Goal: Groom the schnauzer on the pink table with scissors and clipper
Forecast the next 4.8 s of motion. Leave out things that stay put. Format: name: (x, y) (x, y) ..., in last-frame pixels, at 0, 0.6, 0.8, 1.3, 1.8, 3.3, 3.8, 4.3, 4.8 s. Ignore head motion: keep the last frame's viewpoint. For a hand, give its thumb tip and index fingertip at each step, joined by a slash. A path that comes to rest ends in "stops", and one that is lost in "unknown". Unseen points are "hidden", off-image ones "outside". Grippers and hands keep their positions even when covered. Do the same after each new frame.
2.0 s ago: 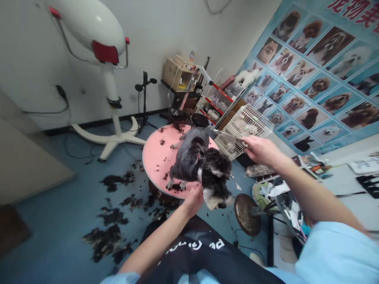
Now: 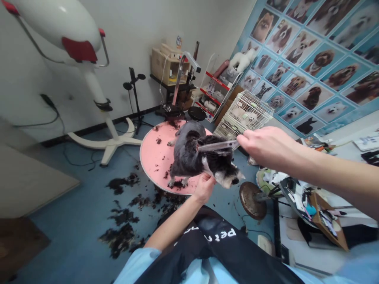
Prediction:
silver grooming scissors: (224, 146) (234, 199) (201, 200) (205, 174) (218, 191) (217, 157) (217, 157) (207, 159) (207, 162)
grey and black schnauzer: (201, 155) (200, 154) (201, 152) (202, 151) (202, 151) (193, 152) (193, 155) stops
left hand: (217, 175)/(219, 178) (209, 174)/(208, 171) (209, 163)/(211, 167) unknown
right hand: (254, 144)/(249, 146) (230, 221)/(224, 211) (211, 230)/(200, 218) (206, 197)/(199, 191) (211, 205)/(210, 198) (223, 172)/(213, 166) (223, 172)/(214, 166) (213, 176)/(206, 168) (212, 179)/(205, 170)

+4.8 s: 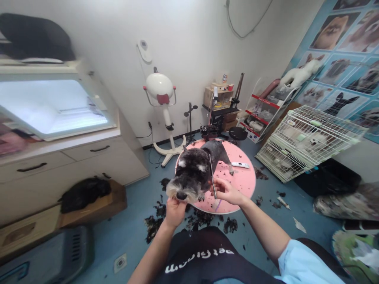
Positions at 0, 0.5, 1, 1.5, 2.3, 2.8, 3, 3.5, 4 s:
silver grooming scissors: (213, 177) (206, 180) (206, 185) (206, 188) (209, 194) (217, 190) (221, 188) (218, 170) (212, 163)
grey and black schnauzer: (198, 168) (197, 167) (197, 169) (198, 172) (199, 177) (194, 182) (195, 184) (196, 186) hidden
left hand: (186, 196)/(190, 194) (186, 196)/(190, 195) (186, 198)/(190, 199) (187, 201)/(189, 204) (184, 210)/(190, 205) (187, 217)/(191, 213) (185, 220)/(189, 210) (184, 226)/(187, 214) unknown
right hand: (211, 196)/(209, 185) (199, 197)/(201, 186) (196, 198)/(198, 190) (194, 203)/(196, 197) (202, 210)/(204, 199) (216, 211)/(216, 201) (223, 208)/(221, 198) (228, 185)/(223, 183) (226, 169)/(219, 175)

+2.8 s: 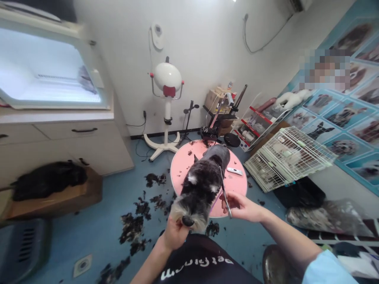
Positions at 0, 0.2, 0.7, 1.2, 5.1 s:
silver grooming scissors: (225, 193) (229, 192) (230, 174) (226, 166) (231, 206)
grey and black schnauzer: (203, 183) (202, 185) (201, 187) hidden (218, 169)
left hand: (193, 218)/(198, 214) (189, 221)/(194, 211) (187, 227)/(189, 215) unknown
right hand: (225, 214)/(222, 204) (233, 211)/(227, 201) (242, 189)/(233, 187) (244, 174)/(234, 179) (233, 228)/(228, 217)

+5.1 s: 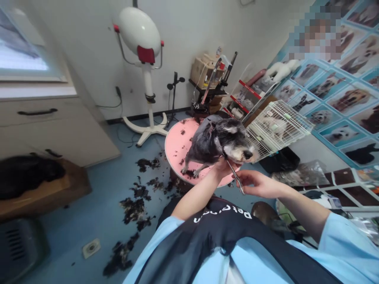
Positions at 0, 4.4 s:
silver grooming scissors: (235, 174) (204, 189)
grey and black schnauzer: (218, 142) (200, 148)
left hand: (234, 149)/(236, 153) (177, 169)/(169, 169)
right hand: (239, 190)/(233, 183) (198, 207)/(196, 195)

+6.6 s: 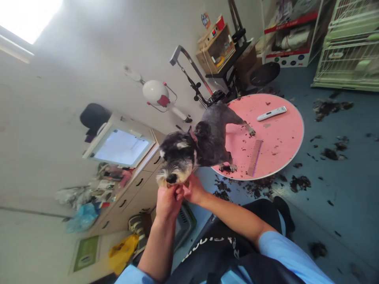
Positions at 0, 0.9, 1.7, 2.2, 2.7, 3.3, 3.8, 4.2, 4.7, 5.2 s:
silver grooming scissors: hidden hidden (229, 197) (214, 173) (214, 174) (217, 172) (209, 176) (237, 186) (264, 180) (224, 152)
grey and black schnauzer: (200, 144) (195, 143) (195, 145) (192, 147) (192, 148) (194, 148) (194, 147) (193, 145) (190, 145) (189, 147)
left hand: (183, 181)/(174, 181) (182, 181)/(179, 188) (209, 158)/(209, 156) (205, 154)/(203, 162) (204, 155)/(203, 165) (207, 155)/(203, 163) (205, 156)/(208, 157) (193, 158)/(200, 154) (198, 165)/(200, 162) (197, 169)/(196, 164)
right hand: (177, 186)/(178, 177) (185, 186)/(186, 178) (235, 221)/(237, 214) (220, 200)/(229, 188) (219, 200)/(230, 189) (224, 194)/(226, 183) (212, 194)/(216, 184) (259, 196)/(251, 197) (259, 183)/(266, 190) (242, 170)/(231, 163)

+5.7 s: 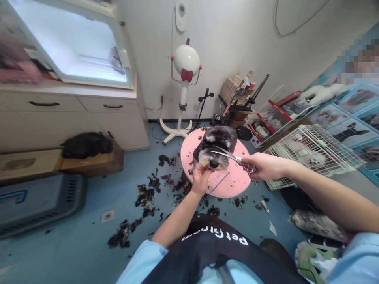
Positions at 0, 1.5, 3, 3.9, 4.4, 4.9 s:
silver grooming scissors: (235, 159) (231, 163) (237, 159) (233, 157) (228, 154) (224, 152)
grey and black schnauzer: (216, 147) (217, 146) (204, 150) (202, 150) stops
right hand: (253, 172)/(247, 172) (238, 180)/(232, 175) (262, 167)/(255, 172) (256, 163)/(247, 162) (251, 152)/(249, 157) (243, 142)/(244, 149)

